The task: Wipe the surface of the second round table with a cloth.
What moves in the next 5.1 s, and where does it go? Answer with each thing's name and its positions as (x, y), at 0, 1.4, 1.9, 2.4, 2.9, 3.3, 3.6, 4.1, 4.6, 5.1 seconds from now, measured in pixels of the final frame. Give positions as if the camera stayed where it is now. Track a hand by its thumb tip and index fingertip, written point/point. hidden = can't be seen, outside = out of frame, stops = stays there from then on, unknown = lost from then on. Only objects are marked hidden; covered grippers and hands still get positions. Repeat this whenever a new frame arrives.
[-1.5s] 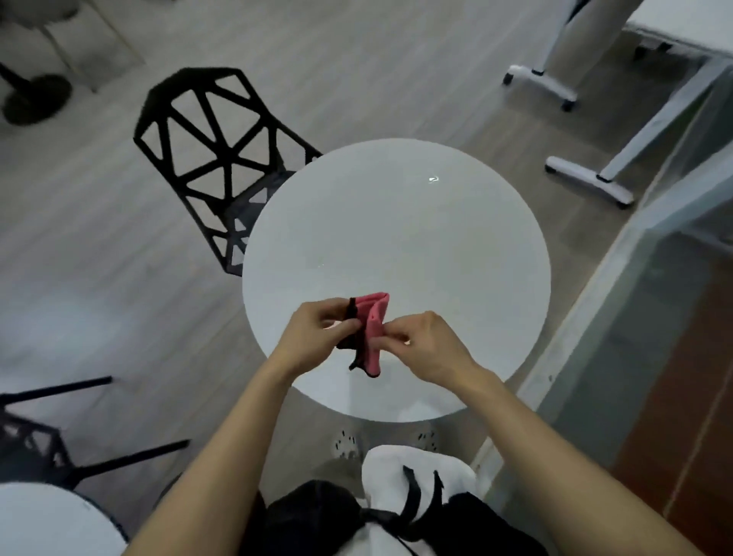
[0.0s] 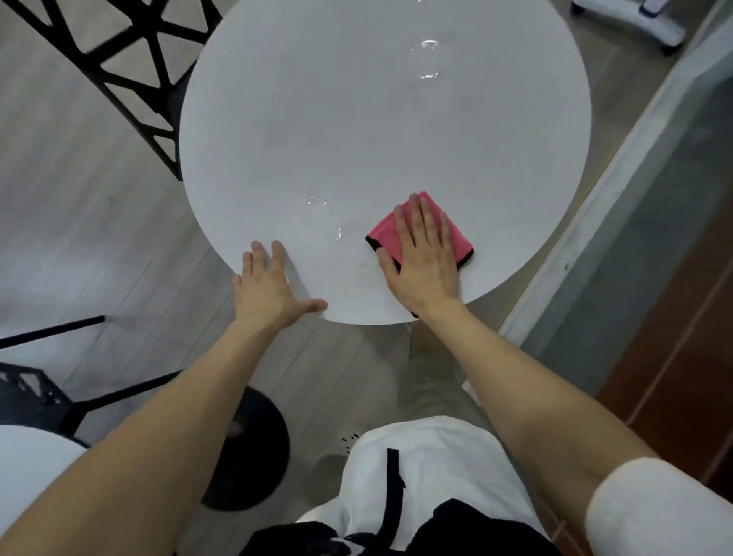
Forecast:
pink cloth with black trim: (419, 238) (366, 277) (367, 243) (382, 170) (326, 160) (312, 108) (283, 180) (358, 197) (399, 263) (421, 261)
left hand: (329, 304)/(271, 239) (327, 298)/(234, 255) (283, 281)/(241, 256) (263, 262)/(215, 244) (260, 261)/(205, 249) (261, 262)/(204, 248) (260, 266)/(203, 253) (261, 265)/(206, 252) (265, 264)/(218, 264) (319, 292)/(322, 282)
right hand: (383, 245)/(407, 204) (336, 305)/(324, 267) (335, 264)/(331, 226) (352, 185)/(346, 150) (291, 178)/(287, 145) (282, 125)/(274, 94) (278, 209)/(249, 194) (340, 219)/(324, 185) (372, 279)/(366, 243) (392, 278)/(387, 243)

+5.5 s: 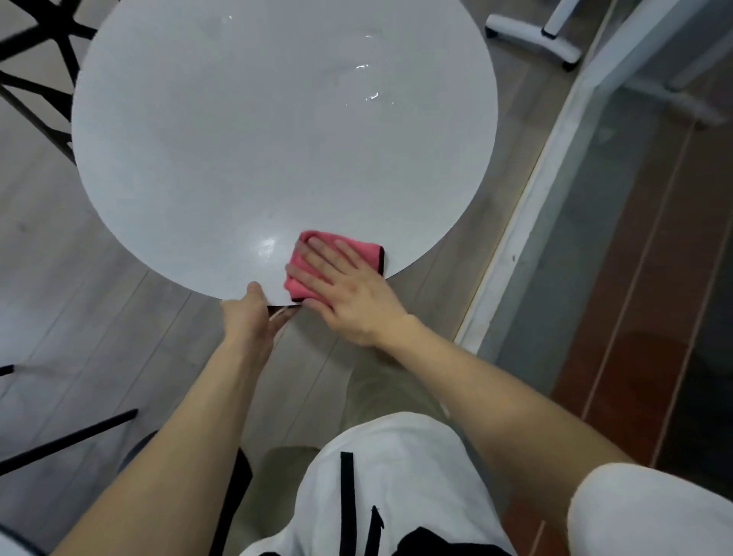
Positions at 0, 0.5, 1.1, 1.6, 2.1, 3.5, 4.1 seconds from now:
pink cloth with black trim: (334, 271) (399, 226) (236, 265) (286, 265) (121, 156) (95, 94) (145, 4)
left hand: (263, 294)/(270, 291) (272, 290)/(282, 285) (155, 268)/(129, 236) (153, 258)/(148, 245) (160, 265)/(154, 256) (180, 276)/(156, 260) (173, 193)/(68, 153)
right hand: (305, 297)/(293, 264) (360, 237)/(366, 201) (222, 303)/(187, 271) (272, 303)/(250, 262) (103, 186)/(77, 155) (83, 124)/(52, 108) (110, 24)/outside

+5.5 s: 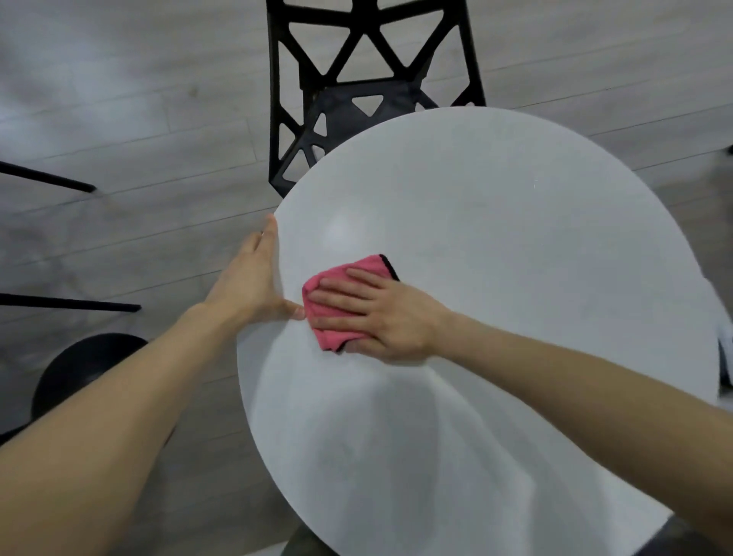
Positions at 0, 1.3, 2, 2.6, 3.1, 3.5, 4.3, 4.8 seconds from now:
pink cloth with black trim: (347, 303) (399, 195) (390, 244) (412, 282) (437, 302) (501, 388) (504, 428) (541, 484)
left hand: (310, 315)/(268, 209) (354, 419)/(258, 334) (352, 425)/(259, 340) (352, 417)/(262, 330) (356, 415)/(264, 328) (356, 415)/(288, 332) (402, 473)/(366, 359) (453, 505)/(474, 400)
right hand: (341, 340)/(312, 312) (372, 221)/(352, 184) (359, 268)/(347, 227) (382, 308)/(374, 263) (406, 318)/(404, 272) (466, 399)/(466, 354) (476, 442)/(475, 398) (511, 504)/(507, 454)

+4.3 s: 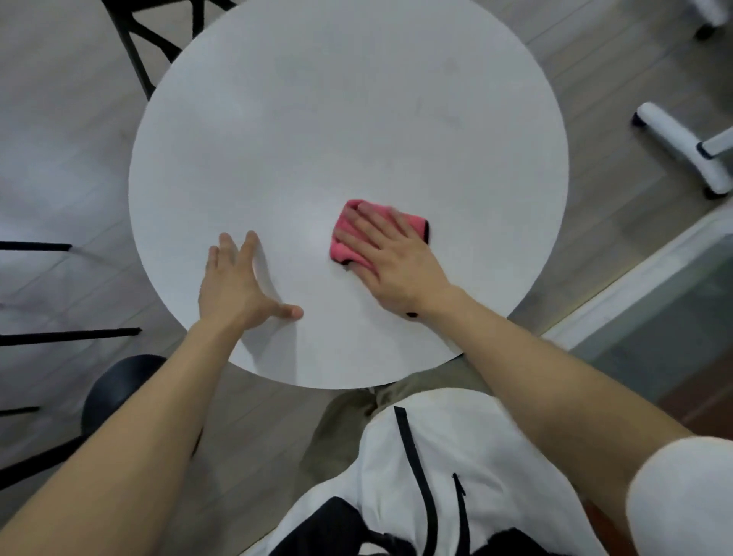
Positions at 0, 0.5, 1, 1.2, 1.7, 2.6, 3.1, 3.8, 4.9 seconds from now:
pink cloth with black trim: (377, 238) (424, 272) (409, 262) (510, 192) (492, 168) (422, 182) (379, 146) (305, 151) (272, 192)
left hand: (308, 312)/(243, 227) (354, 318)/(343, 225) (356, 325)/(342, 228) (363, 326)/(348, 224) (364, 324)/(347, 221) (340, 277)/(323, 206) (320, 250)/(266, 166) (316, 247)/(237, 163) (246, 223)/(193, 142)
right hand: (352, 257)/(344, 224) (399, 295)/(385, 258) (378, 284)/(374, 249) (477, 196)/(486, 159) (461, 178)/(463, 141) (406, 206)/(383, 179) (366, 173)/(342, 141) (292, 185)/(267, 161) (280, 216)/(249, 213)

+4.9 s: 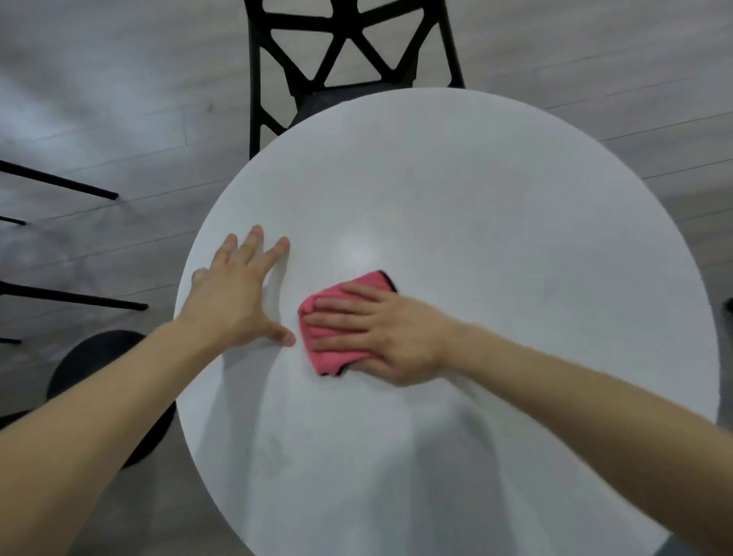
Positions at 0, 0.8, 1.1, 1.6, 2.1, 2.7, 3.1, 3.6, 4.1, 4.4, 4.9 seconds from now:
pink cloth with black trim: (347, 322) (475, 140) (502, 116) (579, 157) (655, 210) (654, 218) (488, 131) (610, 200) (503, 304) (655, 234) (642, 251)
left hand: (305, 342)/(283, 227) (333, 248)/(331, 126) (338, 246)/(336, 125) (341, 251)/(339, 125) (406, 288)/(459, 175) (406, 290)/(468, 177) (398, 286)/(456, 171) (410, 291)/(458, 183) (400, 342)/(476, 226) (411, 340)/(486, 227) (413, 346)/(488, 232)
right hand: (346, 357)/(313, 336) (438, 142)/(436, 118) (471, 112)/(472, 86) (550, 139)/(577, 115) (615, 199)/(644, 171) (616, 208)/(641, 178) (460, 133)/(469, 105) (558, 188)/(587, 160) (455, 315)/(470, 264) (609, 219)/(668, 187) (597, 244)/(636, 205)

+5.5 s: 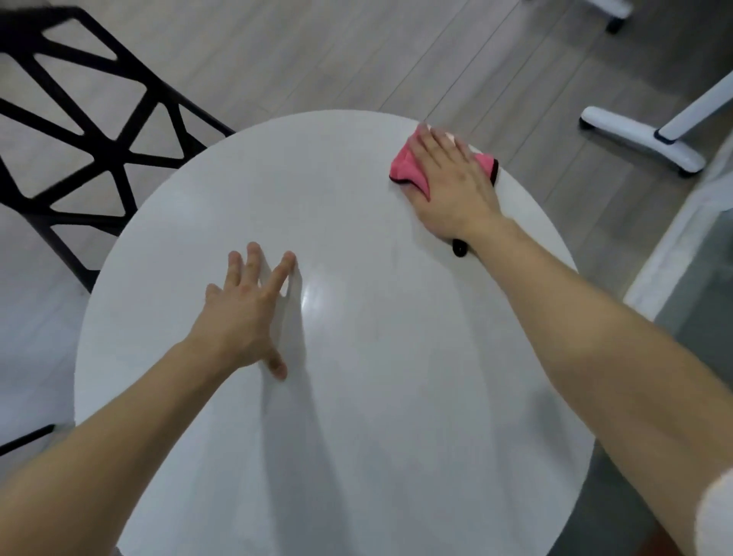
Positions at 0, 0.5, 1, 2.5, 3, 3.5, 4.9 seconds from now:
pink cloth with black trim: (442, 169) (507, 344) (457, 186) (523, 258) (450, 298) (384, 331) (274, 209)
left hand: (296, 383)/(290, 248) (380, 347)/(400, 214) (379, 348)/(404, 214) (378, 353)/(406, 221) (368, 342)/(373, 248) (267, 319)/(273, 277) (148, 232)/(151, 208)
right hand: (406, 184)/(417, 136) (463, 356)/(484, 301) (422, 191)/(447, 152) (483, 250)/(519, 214) (408, 282)/(454, 250) (344, 314)/(389, 283) (237, 208)/(263, 174)

